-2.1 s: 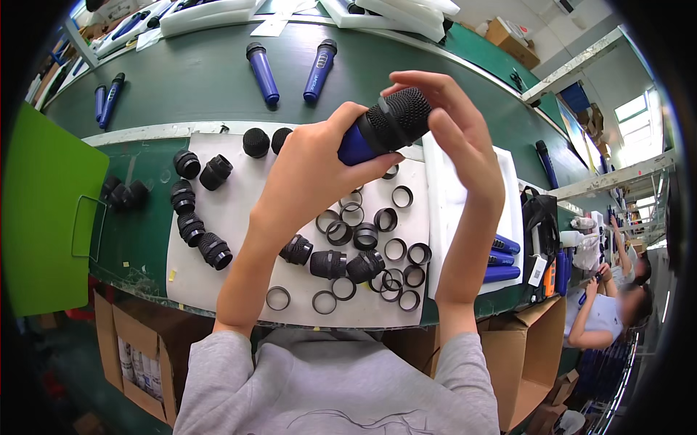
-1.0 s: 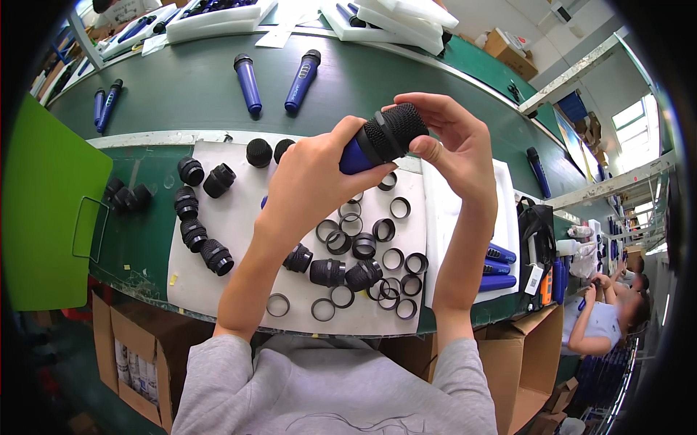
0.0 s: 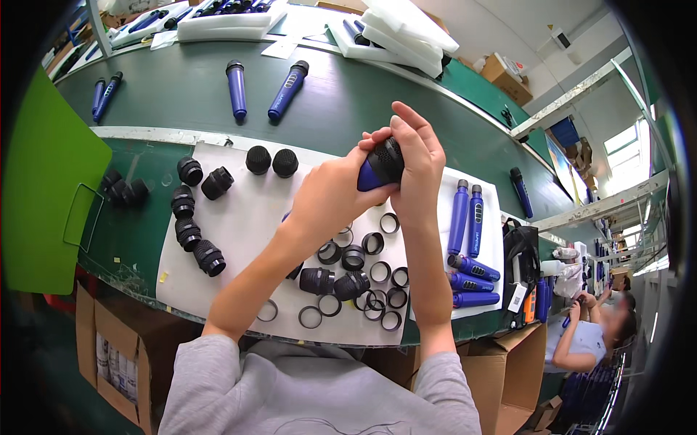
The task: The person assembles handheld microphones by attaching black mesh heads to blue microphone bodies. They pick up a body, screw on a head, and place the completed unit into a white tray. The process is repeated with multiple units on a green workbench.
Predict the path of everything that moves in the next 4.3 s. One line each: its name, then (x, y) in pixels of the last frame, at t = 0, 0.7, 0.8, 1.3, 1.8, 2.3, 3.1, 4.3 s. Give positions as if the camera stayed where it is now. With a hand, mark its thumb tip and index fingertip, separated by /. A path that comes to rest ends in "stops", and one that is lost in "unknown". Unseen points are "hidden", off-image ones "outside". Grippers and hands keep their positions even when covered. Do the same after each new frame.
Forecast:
blue microphone with black mesh head: (365, 182) (369, 197) (369, 186) (372, 220) (365, 228) (374, 206) (382, 224) (385, 210)
left hand: (391, 190)/(374, 162) (394, 217)/(384, 207) (392, 200)/(380, 175) (395, 237)/(393, 233) (361, 255)/(367, 243) (390, 227)/(394, 180) (388, 255)/(394, 235) (393, 232)/(393, 209)
right hand: (399, 122)/(393, 104) (398, 132)/(400, 96) (393, 124)/(405, 102) (409, 166)/(382, 103) (381, 182)/(359, 118) (374, 166)/(389, 113) (399, 199)/(401, 102) (403, 171)/(397, 109)

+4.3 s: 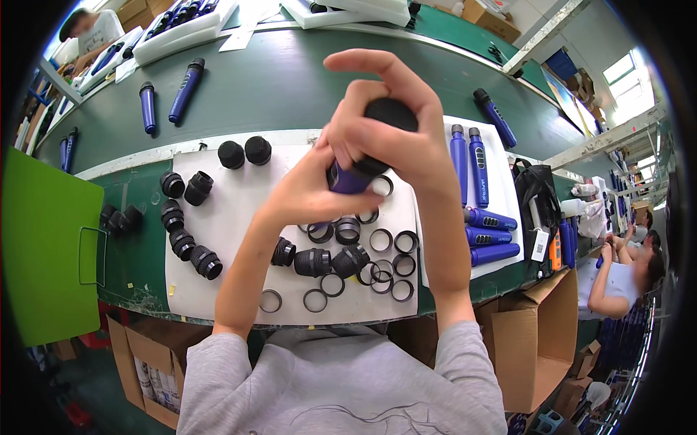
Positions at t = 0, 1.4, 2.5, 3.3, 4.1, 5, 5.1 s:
blue microphone with black mesh head: (348, 177) (352, 64) (259, 163) (252, 166) (262, 129) (356, 171) (351, 168)
left hand: (372, 198)/(369, 172) (304, 108)/(304, 102) (177, 108)/(201, 105) (174, 112)/(195, 112) (290, 136)/(294, 126) (391, 176)/(373, 188) (384, 174)/(369, 178)
right hand: (344, 129)/(325, 62) (350, 91)/(366, 66) (289, 195)/(286, 165) (282, 204)/(274, 173) (294, 178)/(293, 132) (383, 87)/(352, 66) (380, 88)/(356, 66)

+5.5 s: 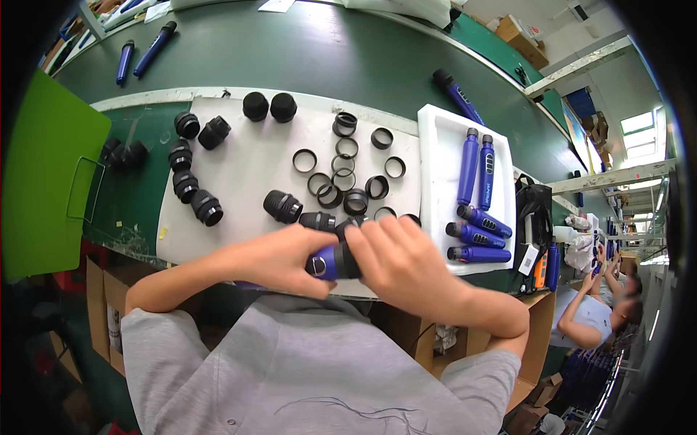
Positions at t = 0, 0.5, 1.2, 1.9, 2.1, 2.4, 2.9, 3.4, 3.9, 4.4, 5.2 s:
blue microphone with black mesh head: (314, 265) (350, 204) (347, 208) (341, 249) (342, 252) (343, 238) (325, 165) (345, 202) (337, 262) (348, 243) (349, 245)
left hand: (329, 289)/(333, 265) (346, 224)/(340, 199) (358, 228)/(346, 198) (369, 269)/(351, 268) (371, 271)/(351, 272) (373, 255)/(352, 252) (309, 122)/(348, 140) (325, 160)/(364, 164) (294, 235)/(353, 223) (342, 237)/(367, 190) (343, 245)/(367, 206)
right hand: (363, 253)/(361, 233) (379, 211)/(378, 193) (382, 204)/(381, 181) (384, 238)/(380, 220) (387, 246)/(380, 226) (387, 223)/(378, 205) (361, 192)/(355, 191) (328, 257)/(330, 230) (328, 344)/(311, 298) (360, 285)/(314, 275) (374, 285)/(319, 294)

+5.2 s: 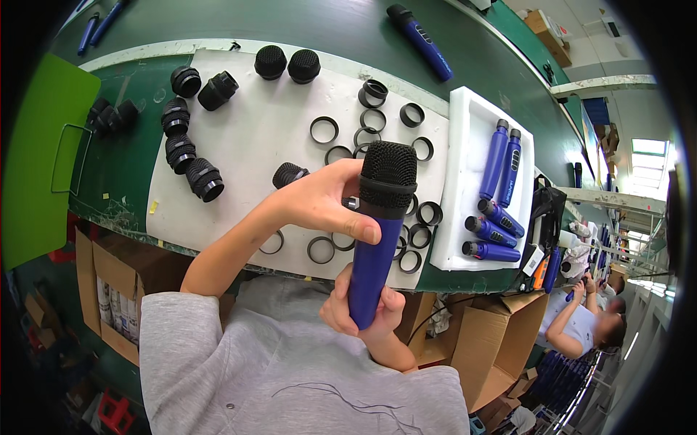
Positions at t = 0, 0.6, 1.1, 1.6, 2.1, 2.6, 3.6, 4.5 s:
blue microphone with black mesh head: (377, 241) (376, 248) (372, 256) (368, 257) (357, 225) (368, 242) (321, 318) (323, 323)
left hand: (377, 247)/(399, 196) (379, 234)/(401, 204) (382, 226)/(395, 222) (370, 225)/(383, 232) (395, 247)/(387, 243) (395, 260)/(393, 240) (346, 338)/(340, 328) (333, 339)/(322, 325)
right hand: (399, 287)/(336, 292) (394, 304)/(327, 299) (371, 325)/(325, 306) (359, 328)/(319, 303) (464, 242)/(460, 176) (415, 195)/(410, 151) (367, 321)/(367, 290) (341, 328)/(338, 314)

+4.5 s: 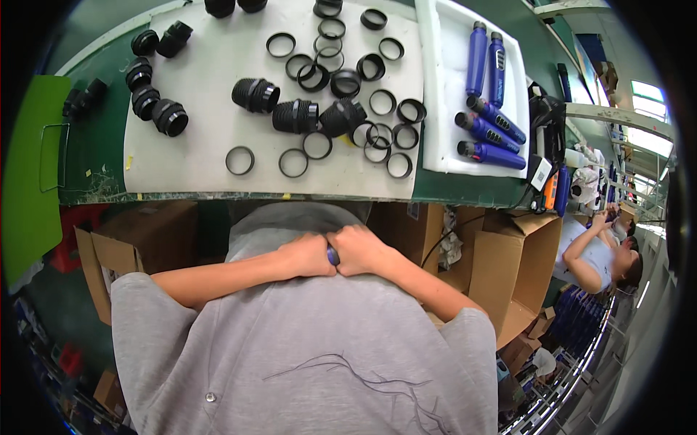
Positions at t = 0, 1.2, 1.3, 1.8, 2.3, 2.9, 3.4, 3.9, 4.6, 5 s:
blue microphone with black mesh head: (321, 257) (305, 257) (306, 258) (313, 267) (314, 267) (311, 270) (320, 277) (314, 261) (338, 242) (349, 273)
left hand: (333, 273)/(321, 260) (292, 275)/(277, 272) (293, 276)/(278, 272) (304, 289)/(286, 279) (305, 289)/(283, 277) (312, 286)/(299, 275) (329, 298)/(309, 289) (322, 275)/(311, 257) (360, 263)/(352, 253) (338, 308)/(346, 301)
right hand: (341, 260)/(335, 245) (335, 248)/(332, 240) (336, 250)/(334, 242) (343, 270)/(339, 258) (343, 268)/(340, 257) (325, 259)/(328, 255) (338, 283)/(336, 269) (341, 259)/(331, 220) (380, 223)/(355, 174) (363, 322)/(338, 309)

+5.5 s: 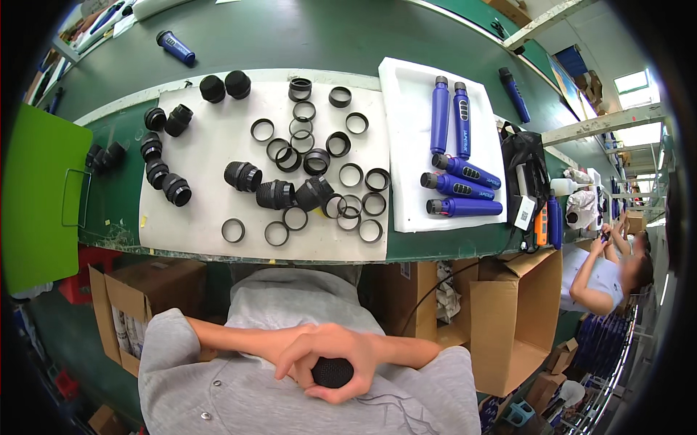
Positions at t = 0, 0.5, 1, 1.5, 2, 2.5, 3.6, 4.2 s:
blue microphone with black mesh head: (327, 364) (332, 357) (331, 341) (313, 313) (310, 363) (319, 360) (289, 299) (284, 262)
left hand: (311, 383)/(329, 374) (322, 379)/(340, 359) (335, 365)/(338, 332) (326, 340)/(342, 292) (302, 380)/(340, 351) (311, 378)/(344, 343) (314, 326)/(320, 284) (282, 239)/(317, 247)
right hand: (313, 391)/(279, 372) (312, 377)/(302, 356) (316, 350)/(306, 324) (303, 337)/(288, 308) (311, 402)/(243, 381) (299, 383)/(253, 341) (295, 298)/(287, 255) (337, 251)/(335, 218)

